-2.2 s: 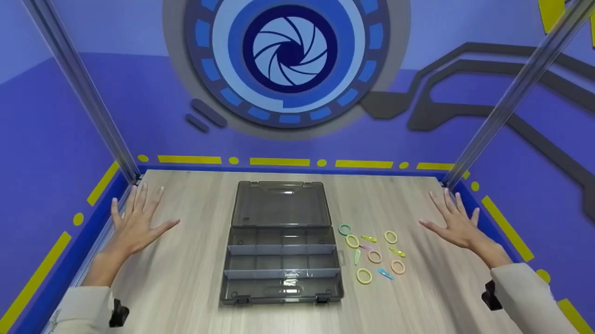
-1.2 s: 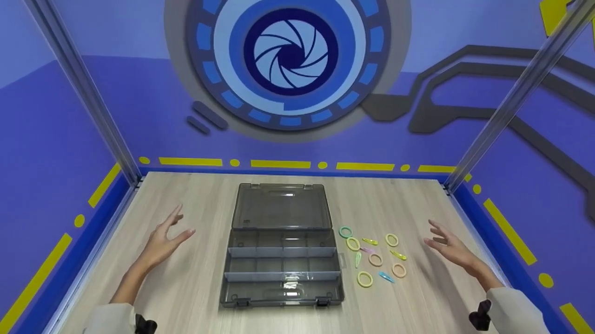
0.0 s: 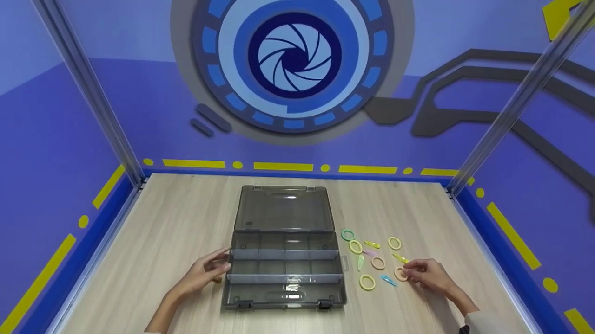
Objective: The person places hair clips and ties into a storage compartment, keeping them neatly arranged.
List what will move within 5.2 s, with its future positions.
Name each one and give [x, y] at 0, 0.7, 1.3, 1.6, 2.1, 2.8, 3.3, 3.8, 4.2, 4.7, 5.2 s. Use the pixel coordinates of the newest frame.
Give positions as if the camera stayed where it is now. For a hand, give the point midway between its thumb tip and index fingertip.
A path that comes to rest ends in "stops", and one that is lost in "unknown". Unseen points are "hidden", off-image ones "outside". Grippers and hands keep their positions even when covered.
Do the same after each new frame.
peach hair tie: [402, 275] [403, 275] [400, 266] [392, 260] [368, 253] [334, 249] [316, 248] [298, 249] [285, 252] [276, 257] [262, 263]
right hand: [406, 272] [406, 275] [407, 265] [398, 258] [375, 252] [341, 249] [323, 248] [305, 249] [293, 253] [283, 258] [270, 264]

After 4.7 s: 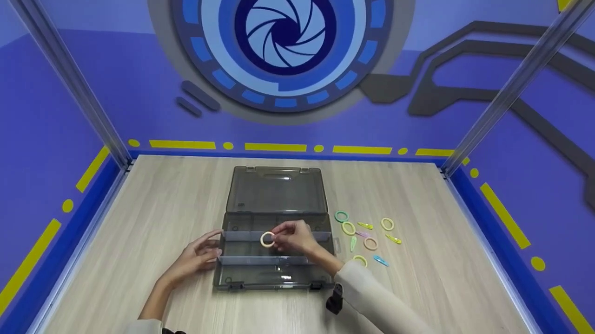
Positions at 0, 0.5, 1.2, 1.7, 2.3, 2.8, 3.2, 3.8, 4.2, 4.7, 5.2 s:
peach hair tie: [268, 239] [254, 246] [238, 249] [232, 252] stops
right hand: [276, 240] [262, 246] [246, 249] [243, 250] [244, 248] [265, 231] [292, 218] [345, 217] [371, 229] [381, 242] [376, 245]

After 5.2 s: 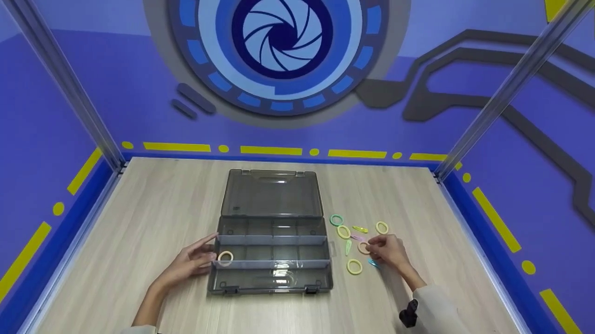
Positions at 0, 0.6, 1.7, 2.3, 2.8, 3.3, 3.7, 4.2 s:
peach hair tie: [364, 248] [367, 250] [344, 240] [313, 235] [286, 241] [274, 245] [264, 252] [253, 256]
right hand: [371, 249] [374, 248] [350, 237] [318, 234] [293, 239] [281, 244] [271, 250] [260, 254]

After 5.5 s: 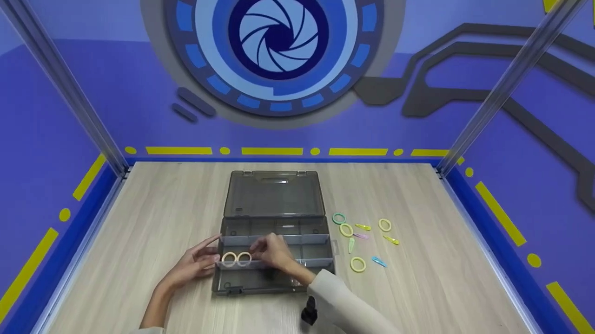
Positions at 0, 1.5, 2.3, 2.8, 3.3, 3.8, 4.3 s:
right hand: [257, 255] [389, 209] [398, 227] [394, 226] [392, 229] [389, 225] [382, 221]

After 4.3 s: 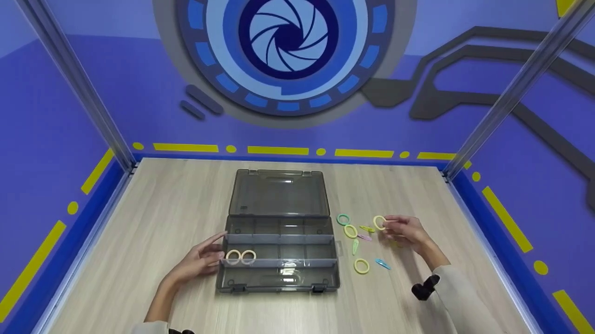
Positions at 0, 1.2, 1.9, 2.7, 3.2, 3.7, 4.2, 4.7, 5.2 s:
yellow hair tie: [379, 223] [339, 229] [296, 239] [272, 249] [268, 252] [264, 255] stops
right hand: [387, 224] [346, 231] [305, 241] [280, 250] [275, 253] [276, 256] [277, 255] [297, 241] [329, 235]

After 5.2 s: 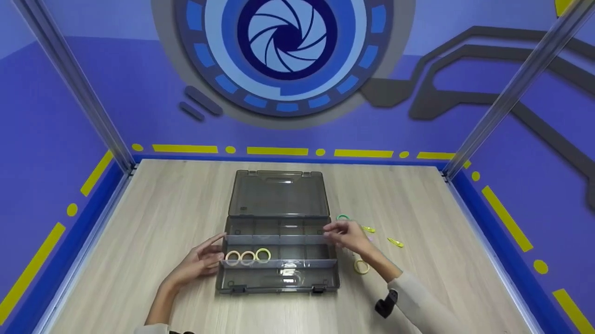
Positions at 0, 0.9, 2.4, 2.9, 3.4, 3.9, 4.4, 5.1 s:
yellow hair tie: [362, 266] [362, 266] [365, 253] [353, 246] [330, 240] [310, 244] [297, 246] [287, 253]
right hand: [329, 235] [368, 255] [368, 254] [359, 244] [338, 241] [317, 243] [305, 246] [296, 253]

